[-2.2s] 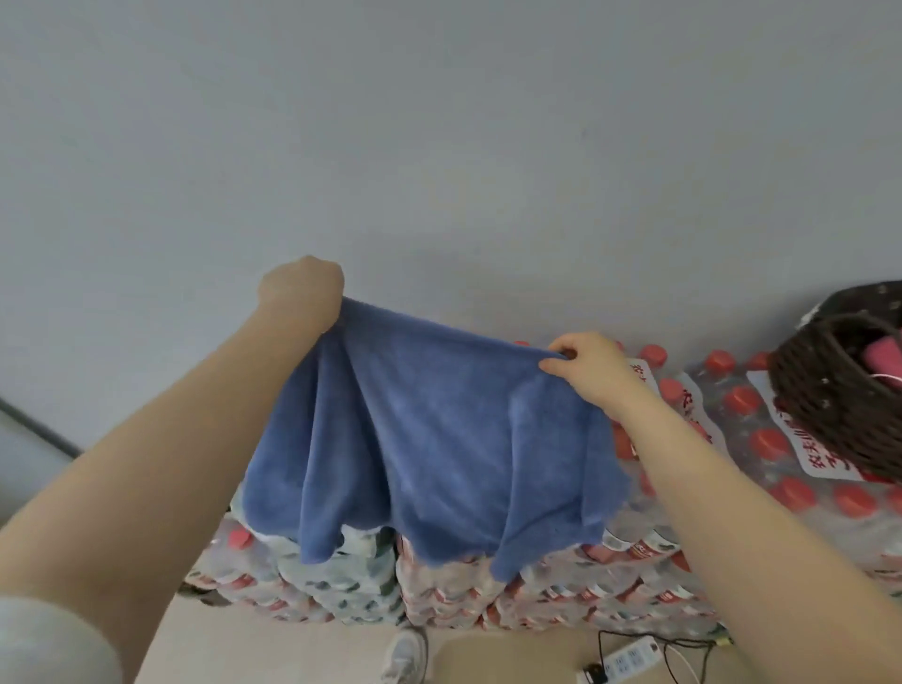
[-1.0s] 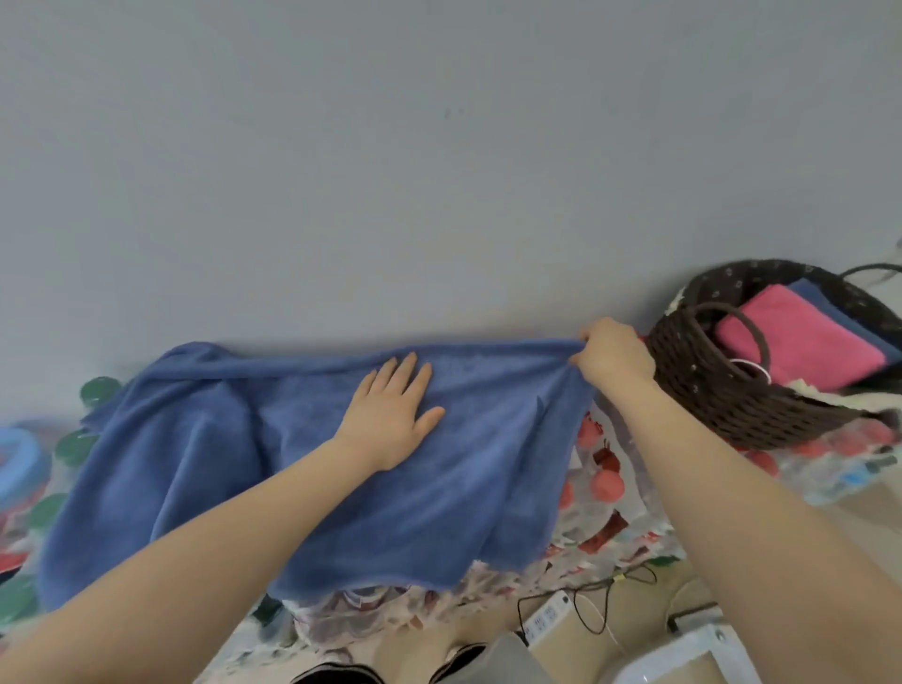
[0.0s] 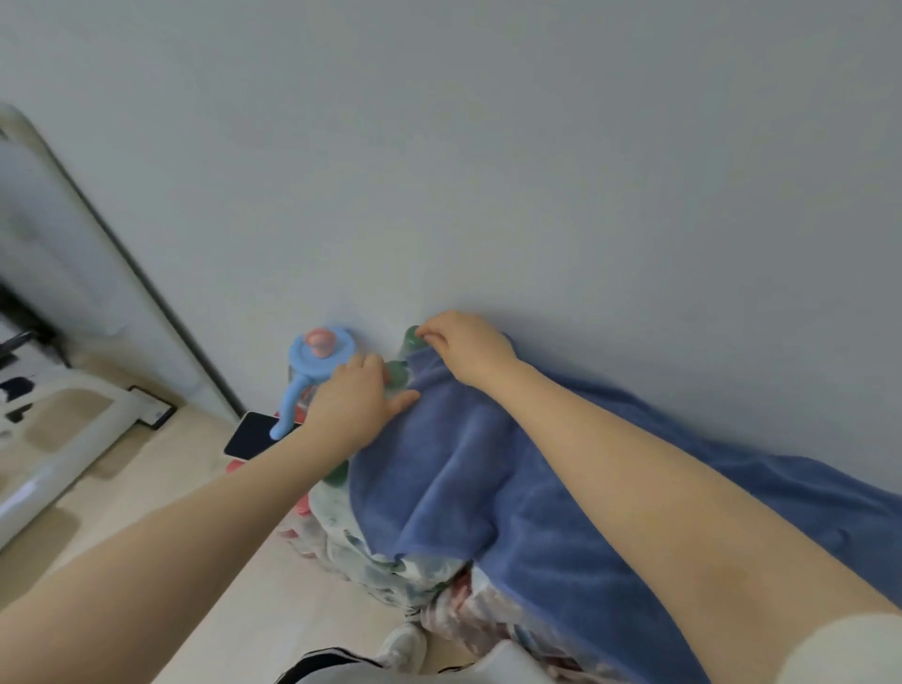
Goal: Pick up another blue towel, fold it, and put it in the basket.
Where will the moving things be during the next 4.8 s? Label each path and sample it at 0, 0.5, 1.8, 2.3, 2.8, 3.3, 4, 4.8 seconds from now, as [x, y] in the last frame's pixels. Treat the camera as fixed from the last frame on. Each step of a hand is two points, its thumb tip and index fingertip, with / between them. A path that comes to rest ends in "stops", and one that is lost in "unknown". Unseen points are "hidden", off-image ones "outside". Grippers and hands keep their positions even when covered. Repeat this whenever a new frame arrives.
blue towel: [550, 522] [529, 497] [570, 497] [557, 504] [604, 541] [602, 561] [486, 501] [463, 520]
left hand: [411, 388]/[380, 381] [427, 371]/[413, 388] [567, 535]/[568, 434] outside/[781, 612] outside/[876, 679] outside/[866, 661] [317, 492]/[330, 447] [365, 507]/[376, 508]
right hand: [430, 335]/[415, 332] [429, 255]/[421, 258] [663, 526]/[684, 473] outside outside outside [469, 490]/[447, 453] [378, 494]/[369, 495]

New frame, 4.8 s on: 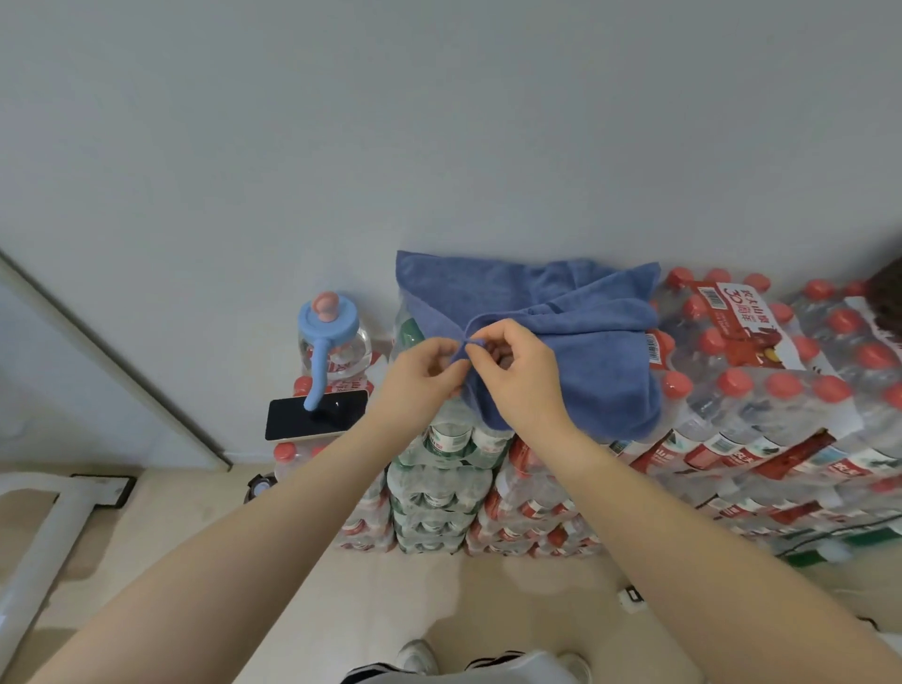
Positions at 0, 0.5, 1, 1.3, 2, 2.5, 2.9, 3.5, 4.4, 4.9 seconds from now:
blue towel: [543, 331] [539, 329] [543, 324] [561, 322] [736, 442] [858, 523] outside outside [744, 430] [662, 347]
left hand: [467, 360]/[476, 356] [469, 364]/[467, 362] [479, 344]/[488, 352] [485, 337]/[490, 347] [685, 365]/[704, 368] [857, 524]/[874, 514] outside outside [612, 336]/[641, 336] [555, 246]/[561, 250]
right hand: [473, 347]/[469, 348] [478, 357]/[468, 344] [485, 348]/[482, 350] [500, 358]/[495, 338] [792, 467]/[768, 463] [811, 633]/[796, 573] outside/[847, 624] [874, 619]/[853, 589] outside/[883, 326] [778, 254]/[767, 265]

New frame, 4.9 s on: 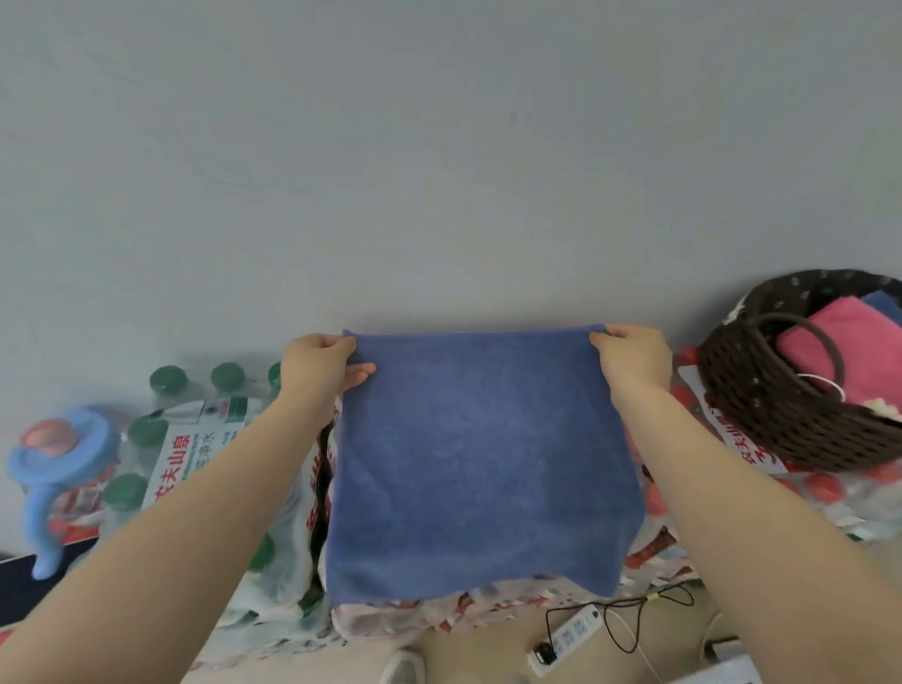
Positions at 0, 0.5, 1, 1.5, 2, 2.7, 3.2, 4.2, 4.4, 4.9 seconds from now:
blue towel: [479, 458] [479, 459] [494, 476] [501, 493] [506, 491] [521, 516] [536, 552] [491, 425] [484, 412] [474, 416]
left hand: [346, 339]/[350, 348] [347, 390]/[327, 372] [344, 565]/[343, 569] [354, 575]/[358, 598] [371, 586]/[364, 610] [357, 628]/[386, 641] [373, 675]/[390, 652] [359, 368]/[372, 374] [356, 354]/[357, 362] [438, 380]/[429, 347]
right hand: [600, 333]/[592, 345] [584, 384]/[589, 356] [635, 536]/[621, 537] [649, 558]/[653, 551] [640, 574]/[650, 567] [694, 598]/[674, 594] [716, 612]/[713, 612] [607, 352]/[600, 353] [601, 342]/[601, 350] [494, 382]/[494, 344]

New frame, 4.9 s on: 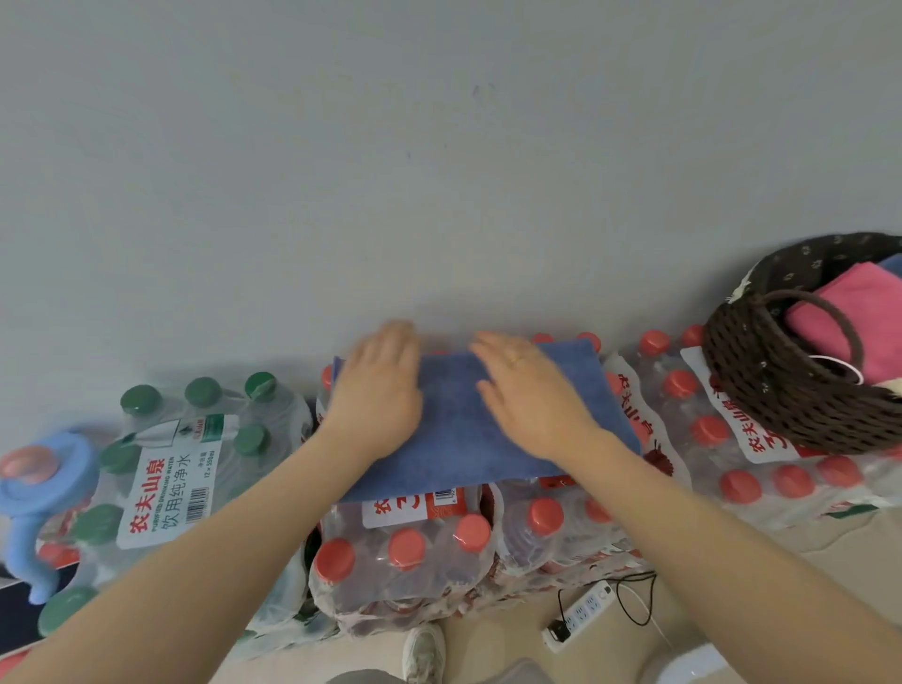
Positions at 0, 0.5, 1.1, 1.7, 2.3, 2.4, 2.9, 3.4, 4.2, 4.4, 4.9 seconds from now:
blue towel: [462, 420] [483, 418] [496, 417] [528, 414] [473, 424] [472, 424] [467, 432] [515, 414] [557, 414] [548, 409] [561, 400]
left hand: [420, 386]/[412, 349] [472, 446]/[408, 356] [588, 436]/[560, 365] [593, 434]/[572, 364] [441, 377]/[414, 353] [442, 380]/[410, 365] [439, 404]/[437, 399] [514, 345]/[518, 359] [558, 459]/[552, 372] [545, 472]/[555, 368] [532, 389]/[562, 337]
right hand: [482, 382]/[480, 341] [592, 379]/[607, 359] [612, 371]/[609, 367] [583, 362]/[583, 366] [487, 390]/[501, 365] [476, 398]/[498, 356] [479, 388]/[490, 345] [536, 360]/[514, 366] [603, 449]/[585, 413] [553, 456]/[552, 411] [579, 447]/[592, 394]

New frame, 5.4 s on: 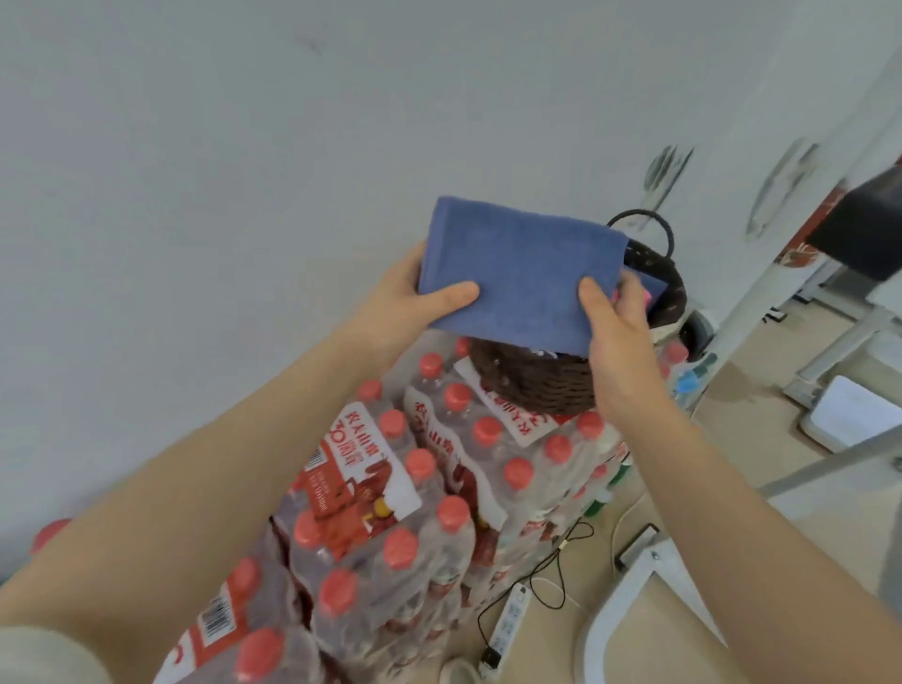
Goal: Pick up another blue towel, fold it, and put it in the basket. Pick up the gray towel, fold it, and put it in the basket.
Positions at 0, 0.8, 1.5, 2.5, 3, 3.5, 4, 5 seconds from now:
blue towel: [521, 275] [590, 296] [608, 288] [611, 293] [616, 290] [616, 290] [616, 290] hidden
left hand: [491, 282]/[477, 249] [543, 287]/[518, 281] [557, 327]/[572, 316] [590, 330]/[620, 334] [599, 364]/[587, 351] [562, 367]/[541, 348] [492, 381]/[469, 353] unknown
right hand: [580, 278]/[596, 250] [605, 330]/[604, 289] [586, 348]/[614, 363] [639, 395]/[620, 382] [653, 337]/[639, 316] [581, 332]/[571, 355] [499, 304]/[489, 319] unknown

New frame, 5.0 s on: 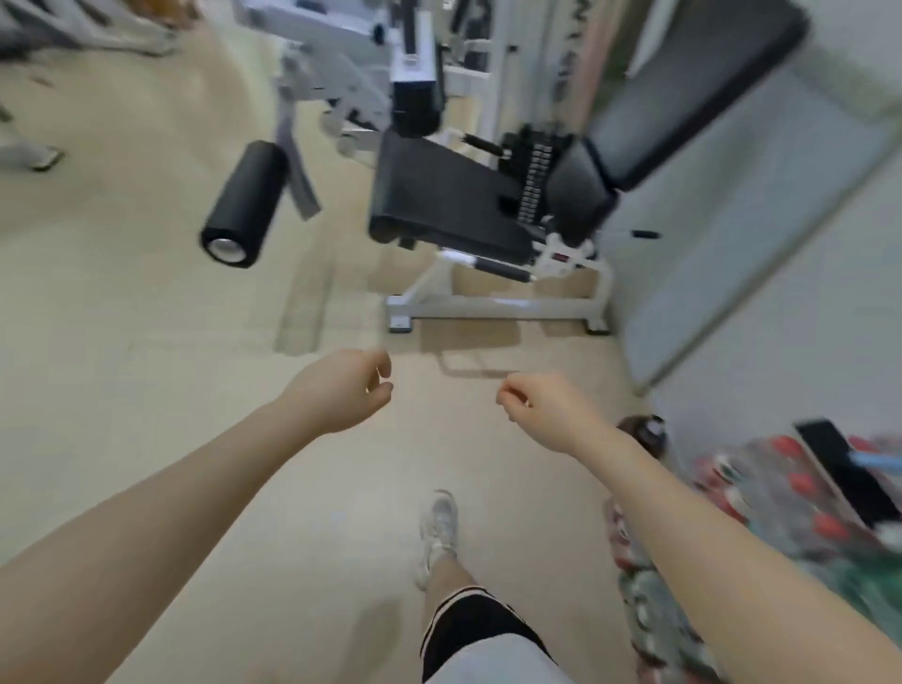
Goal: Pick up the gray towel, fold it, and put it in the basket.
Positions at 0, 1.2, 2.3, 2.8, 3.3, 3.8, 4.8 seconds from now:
gray towel: [293, 162] [293, 162] [293, 162] [291, 159] [289, 151] [238, 91] [41, 176]
left hand: [382, 368]/[381, 360] [28, 96]/[39, 107] [241, 51]/[263, 48] [267, 67]/[284, 67] [265, 67]/[284, 68] [211, 30]/[219, 36] outside
right hand: [497, 384]/[493, 399] [124, 103]/[126, 117] [270, 81]/[259, 77] [279, 116]/[290, 122] [282, 106]/[283, 110] [205, 23]/[199, 20] outside

